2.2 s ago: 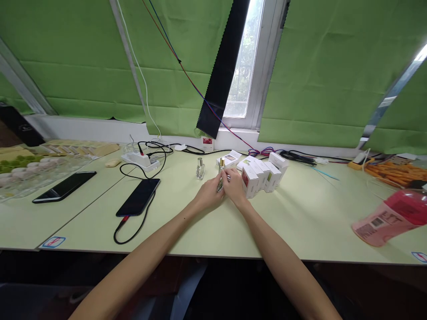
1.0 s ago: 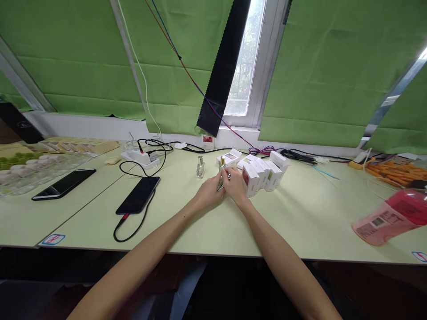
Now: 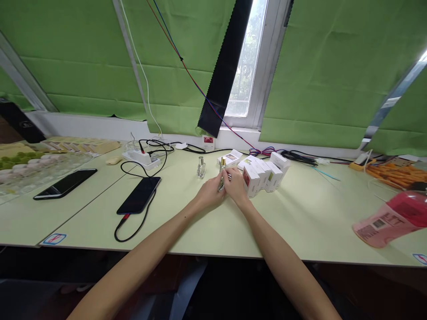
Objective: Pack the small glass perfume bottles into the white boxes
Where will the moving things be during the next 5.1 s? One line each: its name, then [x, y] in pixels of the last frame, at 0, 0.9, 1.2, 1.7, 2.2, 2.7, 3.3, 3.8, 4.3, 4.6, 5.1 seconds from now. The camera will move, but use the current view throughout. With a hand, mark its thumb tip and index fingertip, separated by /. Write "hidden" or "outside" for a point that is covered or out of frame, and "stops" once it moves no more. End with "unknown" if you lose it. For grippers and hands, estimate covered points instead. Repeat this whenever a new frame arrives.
small silver bottle cap: [230, 177] [229, 177] [229, 177] [230, 177] [230, 177] [231, 176] [232, 177] [235, 175] [239, 170] [238, 170] [232, 174]
left hand: [225, 187]/[228, 175] [226, 187]/[228, 175] [226, 187]/[228, 175] [226, 187]/[228, 175] [227, 187]/[227, 177] [227, 187]/[227, 179] [225, 186]/[225, 181] stops
right hand: [224, 170]/[221, 175] [224, 170]/[221, 175] [224, 170]/[221, 175] [224, 170]/[221, 175] [224, 170]/[223, 176] [223, 169]/[227, 176] [221, 169]/[223, 175] [230, 166]/[226, 169] [232, 162]/[234, 165] [232, 162]/[231, 170] [224, 166]/[225, 171]

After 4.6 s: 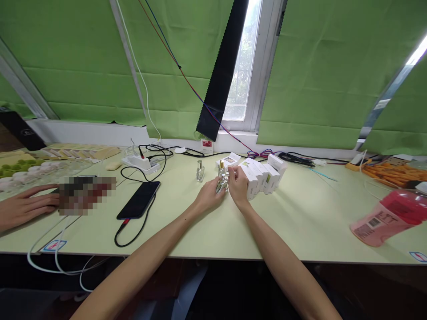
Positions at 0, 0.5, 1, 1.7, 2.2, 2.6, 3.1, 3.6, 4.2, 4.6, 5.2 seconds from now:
small silver bottle cap: [236, 173] [231, 177] [225, 176] [224, 176] stops
left hand: [225, 189]/[224, 186] [224, 189]/[224, 186] [224, 189]/[225, 184] [223, 190]/[224, 169] stops
right hand: [230, 166]/[230, 173] [222, 170]/[224, 174] [220, 173]/[222, 172] [221, 177]/[225, 177] [221, 178]/[225, 180] [220, 178]/[225, 179] [220, 179]/[224, 180] [220, 178]/[222, 180] [219, 179]/[225, 180] [219, 179]/[219, 181] [218, 180]/[222, 182]

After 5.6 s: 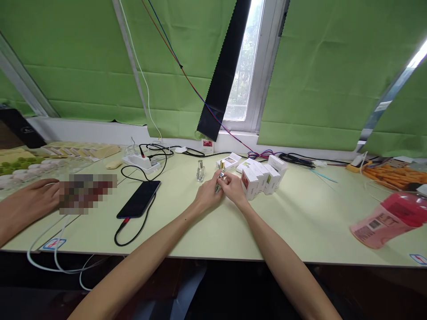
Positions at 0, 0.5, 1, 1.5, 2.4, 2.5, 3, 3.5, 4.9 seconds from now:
left hand: [221, 189]/[222, 172] [221, 189]/[223, 171] [220, 188]/[223, 169] [219, 188]/[225, 172] [216, 183]/[219, 169] [215, 183]/[218, 169] [216, 184]/[209, 163] [218, 186]/[212, 173] [207, 176]/[208, 170]
right hand: [218, 179]/[222, 183] [219, 179]/[221, 182] [219, 179]/[221, 181] [219, 179]/[219, 181] [218, 178]/[218, 176] stops

